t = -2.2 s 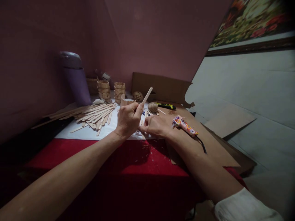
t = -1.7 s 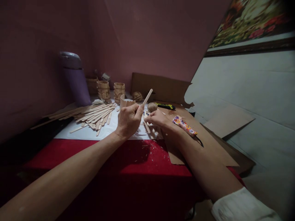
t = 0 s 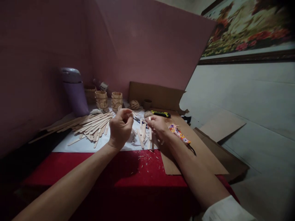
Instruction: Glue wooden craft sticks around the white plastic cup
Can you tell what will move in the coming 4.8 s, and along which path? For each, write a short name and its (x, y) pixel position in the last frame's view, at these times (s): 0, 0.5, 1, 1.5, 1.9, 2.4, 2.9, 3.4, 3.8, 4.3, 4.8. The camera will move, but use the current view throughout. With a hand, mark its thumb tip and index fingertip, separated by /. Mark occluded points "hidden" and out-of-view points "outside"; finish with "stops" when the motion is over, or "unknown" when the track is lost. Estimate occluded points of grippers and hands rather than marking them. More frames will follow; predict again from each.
plastic cup covered with craft sticks: (124, 117) (124, 117) (126, 115) (126, 111) (127, 109) (128, 110) (137, 120) (139, 121) stops
floral hot glue gun: (179, 134) (179, 134) (179, 134) (179, 134) (179, 134) (178, 127) (176, 127) (161, 135) stops
left hand: (133, 116)/(132, 115) (112, 102)/(113, 106) (134, 124)/(125, 113) (134, 113)/(126, 107) (135, 112)/(128, 107) (135, 111)/(130, 109) (136, 114)/(142, 121) (139, 115)/(146, 123) stops
right hand: (142, 118)/(147, 123) (150, 113)/(152, 112) (169, 101)/(157, 104) (160, 95)/(148, 108) (176, 125)/(178, 124) (176, 127)/(177, 131) (175, 133)/(172, 142) (157, 142)/(168, 153) (156, 145)/(170, 156) stops

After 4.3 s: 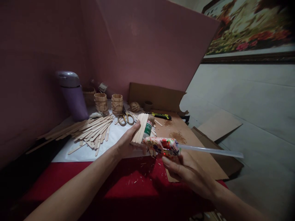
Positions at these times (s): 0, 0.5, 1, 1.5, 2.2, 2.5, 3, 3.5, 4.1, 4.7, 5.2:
plastic cup covered with craft sticks: (143, 130) (143, 129) (144, 129) (145, 130) (145, 131) (145, 132) (146, 133) (146, 134) (147, 135) stops
floral hot glue gun: (163, 146) (164, 145) (164, 145) (164, 145) (168, 143) (168, 142) (170, 141) (171, 139) (172, 137) (173, 136) (175, 135)
left hand: (141, 121)/(150, 130) (142, 120)/(149, 130) (142, 121)/(149, 130) (142, 122)/(151, 130) (143, 124)/(151, 131) (144, 124)/(152, 132) (144, 124)/(152, 133) (145, 125)/(154, 132) (147, 125)/(155, 134) (146, 126)/(154, 135) (146, 126)/(154, 136)
right hand: (160, 156)/(173, 168) (160, 155)/(174, 167) (161, 155)/(174, 168) (161, 155)/(173, 166) (164, 152)/(175, 165) (165, 152)/(173, 166) (166, 150)/(173, 164) (166, 148)/(176, 163) (168, 146)/(177, 160) (168, 145)/(177, 159) (169, 144)/(167, 152)

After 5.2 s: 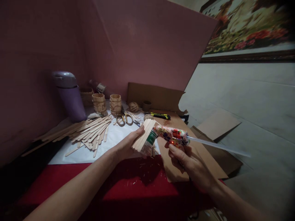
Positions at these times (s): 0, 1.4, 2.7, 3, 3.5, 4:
plastic cup covered with craft sticks: (147, 136) (143, 131) (136, 125) (139, 128) stops
floral hot glue gun: (173, 135) (181, 131) hidden hidden (181, 141) (181, 141)
wooden craft stick: hidden hidden (154, 123) (149, 129) (144, 131) (144, 131)
left hand: (145, 127)/(153, 136) (139, 121)/(151, 130) (132, 117)/(140, 118) (136, 121)/(144, 122) (138, 122)/(145, 125) (138, 122)/(145, 126)
right hand: (168, 144)/(166, 153) (178, 134)/(177, 134) (153, 113)/(155, 107) (149, 111)/(151, 112) (147, 114)/(149, 116) (147, 114)/(149, 116)

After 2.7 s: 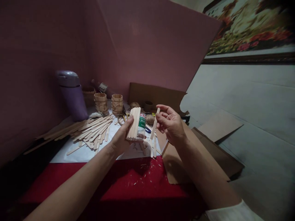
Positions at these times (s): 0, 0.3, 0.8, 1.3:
plastic cup covered with craft sticks: (137, 125) (140, 128) stops
wooden craft stick: (155, 123) (151, 129) (146, 131) (146, 131)
left hand: (134, 117)/(142, 118) (138, 121)/(145, 122) (139, 122)/(146, 125) (139, 122)/(146, 126)
right hand: (155, 113)/(157, 108) (151, 111)/(153, 113) (149, 114)/(151, 116) (149, 115)/(150, 116)

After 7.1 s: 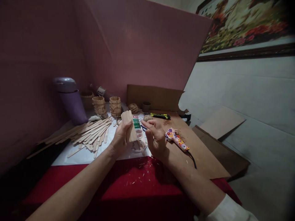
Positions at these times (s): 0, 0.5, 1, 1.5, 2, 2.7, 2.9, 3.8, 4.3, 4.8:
plastic cup covered with craft sticks: (131, 126) (126, 122) (122, 124) (122, 124) (122, 125) (123, 122) stops
left hand: (136, 121)/(136, 120) (129, 117)/(125, 115) (131, 127)/(120, 117) (131, 127)/(121, 119) (131, 125)/(120, 116) (130, 130)/(121, 120) (130, 131)/(122, 120) (132, 129)/(123, 120) (133, 128)/(125, 118) (131, 128)/(124, 121)
right hand: (146, 132)/(139, 121) (144, 132)/(138, 121) (148, 128)/(141, 122) (147, 128)/(141, 123) (146, 128)/(140, 124) (146, 128)/(139, 125) (145, 128)/(139, 125) (143, 129)/(137, 128) stops

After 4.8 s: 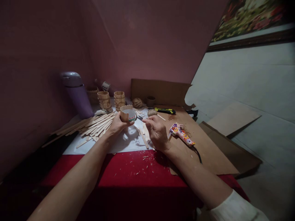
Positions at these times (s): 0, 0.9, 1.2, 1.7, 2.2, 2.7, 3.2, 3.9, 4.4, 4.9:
left hand: (135, 122)/(128, 115) (127, 109)/(122, 107) (128, 109)/(126, 109) (128, 109)/(126, 110) (136, 122)/(127, 112) (137, 125)/(130, 115) (123, 109)/(123, 111) (133, 122)/(127, 114) (132, 122)/(123, 104) (135, 123)/(125, 106)

